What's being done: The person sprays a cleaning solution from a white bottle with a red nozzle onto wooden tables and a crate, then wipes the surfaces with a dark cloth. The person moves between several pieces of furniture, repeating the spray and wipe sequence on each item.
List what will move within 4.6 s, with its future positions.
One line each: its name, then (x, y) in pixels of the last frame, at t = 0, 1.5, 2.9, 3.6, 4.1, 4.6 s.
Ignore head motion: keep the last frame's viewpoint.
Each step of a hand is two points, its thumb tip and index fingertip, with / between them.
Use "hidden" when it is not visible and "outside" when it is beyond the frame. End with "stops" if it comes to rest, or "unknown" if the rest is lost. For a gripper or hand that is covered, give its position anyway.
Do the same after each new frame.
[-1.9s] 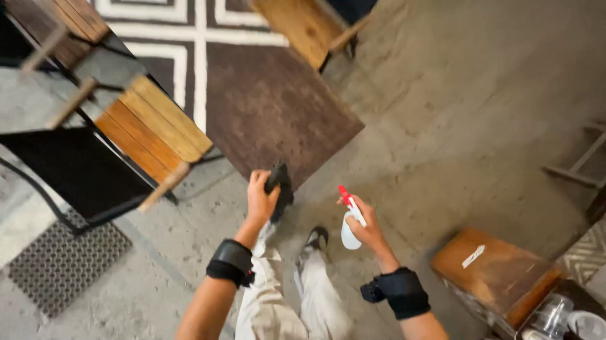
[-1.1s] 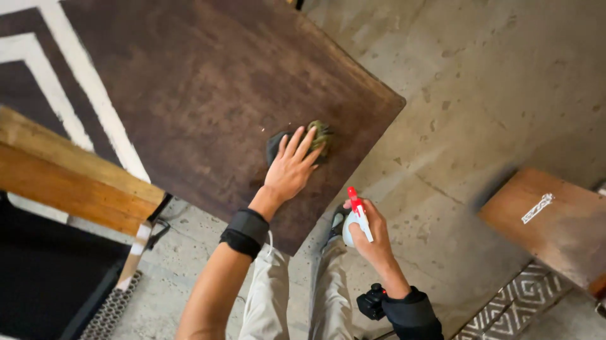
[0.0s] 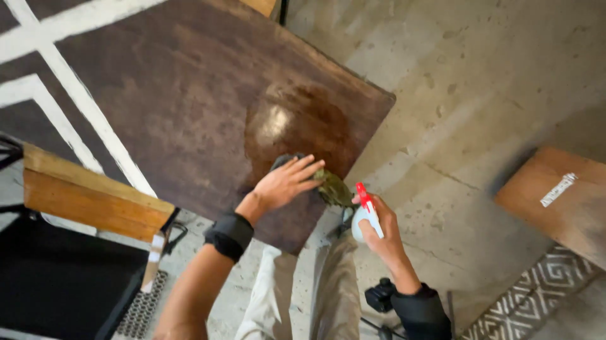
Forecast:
white spray bottle with red nozzle: (366, 213) (262, 218) (239, 210) (226, 141) (209, 159) (213, 190)
dark cleaning cloth: (314, 179) (316, 200) (296, 184) (339, 85) (313, 152) (250, 177)
left hand: (298, 191)/(322, 179) (270, 223)/(267, 194) (242, 210)/(239, 206) (230, 145)/(225, 140) (209, 164)/(213, 154) (210, 196)/(212, 187)
right hand: (366, 220)/(358, 201) (322, 212)/(330, 180) (277, 218)/(288, 186) (318, 97)/(334, 58) (315, 172)/(307, 137) (245, 201)/(229, 177)

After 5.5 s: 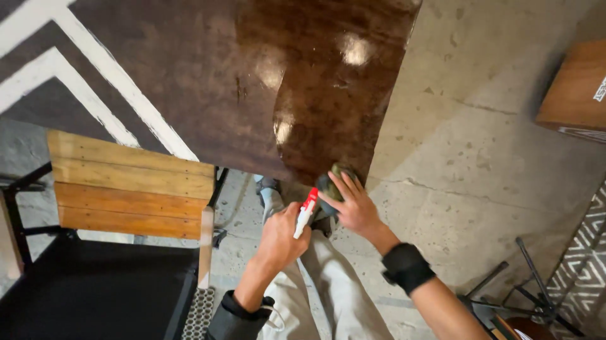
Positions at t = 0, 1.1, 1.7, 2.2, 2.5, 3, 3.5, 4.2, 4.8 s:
white spray bottle with red nozzle: (304, 217) (243, 68) (167, 38) (139, 47) (123, 42) (92, 63) (66, 67) (228, 183) (202, 228)
dark cleaning cloth: (337, 187) outside outside (216, 57) outside (173, 57) outside (340, 145) (213, 135)
left hand: (303, 225)/(300, 212) (244, 78)/(243, 57) (171, 46)/(167, 24) (143, 53)/(136, 38) (131, 47)/(119, 26) (100, 70)/(83, 46) (78, 74)/(58, 47) (234, 187)/(228, 173) (207, 232)/(198, 212)
right hand: (341, 207)/(319, 193) outside outside (227, 89)/(187, 62) outside (191, 76)/(146, 61) outside (344, 167)/(321, 139) (215, 164)/(185, 137)

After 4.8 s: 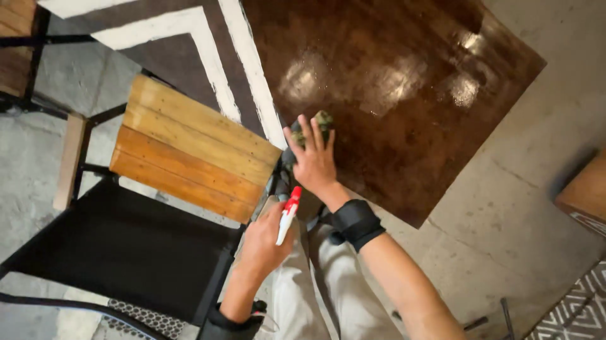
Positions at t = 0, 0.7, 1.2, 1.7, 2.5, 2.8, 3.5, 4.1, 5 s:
white spray bottle with red nozzle: (286, 219) (315, 200) (253, 146) (198, 148) (205, 95) (186, 78) (191, 9) (174, 15) (145, 4)
dark cleaning cloth: (309, 134) (406, 181) (310, 144) (255, 103) (343, 69) (233, 75) outside outside outside
left hand: (288, 224)/(286, 203) (314, 208)/(315, 189) (257, 154)/(256, 126) (203, 156)/(192, 132) (207, 99)/(200, 80) (193, 85)/(180, 60) (195, 19)/outside (180, 24)/outside (150, 12)/outside
right hand: (299, 160)/(285, 129) (402, 192)/(403, 159) (304, 179)/(285, 146) (255, 133)/(229, 97) (332, 75)/(340, 35) (222, 112)/(206, 86) outside outside outside

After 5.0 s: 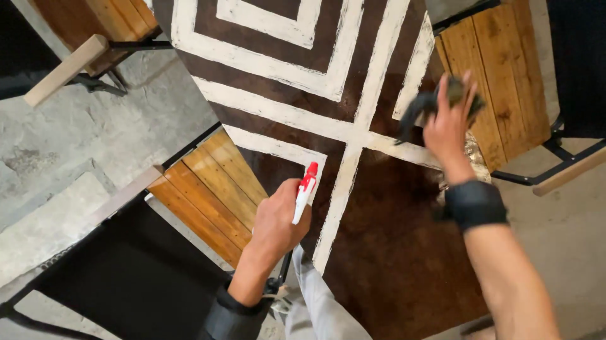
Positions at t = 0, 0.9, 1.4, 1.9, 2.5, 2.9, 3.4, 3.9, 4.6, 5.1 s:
white spray bottle with red nozzle: (304, 195) (308, 235) (267, 262) (249, 283) (241, 202) (268, 216) (252, 237) (322, 297) (375, 330) (428, 329)
dark cleaning cloth: (447, 102) (417, 263) (323, 209) (313, 239) (317, 34) (427, 47) (296, 169) (434, 253) (439, 299) (495, 287)
left hand: (304, 203)/(304, 185) (310, 243)/(310, 217) (271, 270)/(269, 245) (251, 288)/(249, 267) (244, 210)/(239, 183) (272, 225)/(268, 197) (256, 247)/(249, 221) (325, 302)/(330, 281) (373, 336)/(384, 320) (423, 336)/(440, 320)
right hand: (432, 111)/(446, 72) (406, 283)/(391, 257) (315, 227)/(308, 197) (304, 259)/(289, 236) (315, 53)/(306, 3) (407, 56)/(433, 20) (289, 197)/(268, 182) (413, 255)/(432, 241) (422, 291)/(445, 283) (477, 279)/(498, 275)

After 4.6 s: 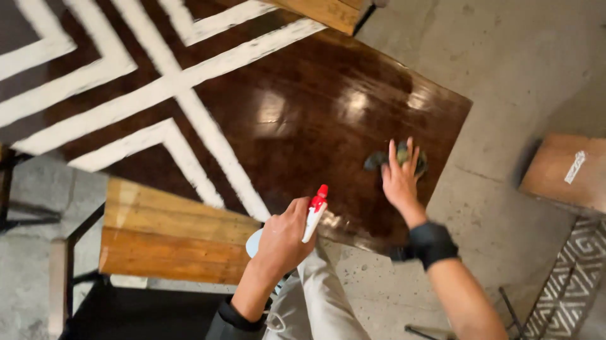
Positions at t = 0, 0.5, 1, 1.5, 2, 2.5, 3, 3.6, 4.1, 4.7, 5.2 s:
white spray bottle with red nozzle: (309, 217) (357, 179) (364, 252) (393, 177) (379, 203) (330, 267) (318, 202) (281, 191) outside outside outside
dark cleaning cloth: (400, 161) (441, 111) (394, 242) (432, 110) (407, 147) (379, 244) (392, 133) (314, 147) (424, 258) outside outside
left hand: (313, 224)/(309, 203) (359, 189)/(362, 163) (363, 261)/(366, 241) (392, 186)/(394, 168) (377, 212)/(380, 192) (332, 278)/(331, 257) (321, 212)/(318, 187) (287, 199)/(277, 172) outside outside outside
right hand: (383, 167)/(390, 143) (421, 119)/(434, 99) (377, 251)/(387, 232) (410, 118)/(427, 92) (385, 160)/(395, 136) (361, 254)/(368, 232) (378, 152)/(380, 124) (308, 174)/(290, 150) (426, 261)/(417, 229) outside outside

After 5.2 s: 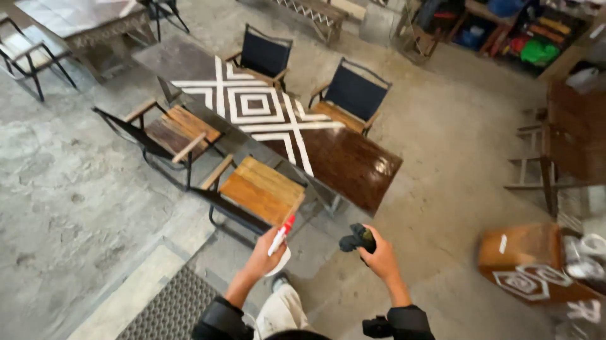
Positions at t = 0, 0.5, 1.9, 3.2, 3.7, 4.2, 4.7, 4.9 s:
white spray bottle with red nozzle: (279, 245) (216, 260) (98, 123) (194, 76) (231, 79) (249, 73) (243, 72) (246, 69)
dark cleaning cloth: (358, 240) (306, 243) (163, 109) (233, 81) (260, 85) (287, 98) (280, 85) (261, 88)
left hand: (285, 243)/(285, 235) (227, 253)/(227, 245) (100, 122)/(109, 112) (198, 76)/(205, 72) (236, 79)/(239, 78) (247, 74)/(251, 72) stops
right hand: (359, 246)/(365, 224) (304, 252)/(316, 230) (155, 112)/(170, 101) (229, 81)/(243, 78) (256, 85)/(268, 83) (285, 96)/(294, 100) (275, 87)/(278, 80) (253, 90)/(252, 85)

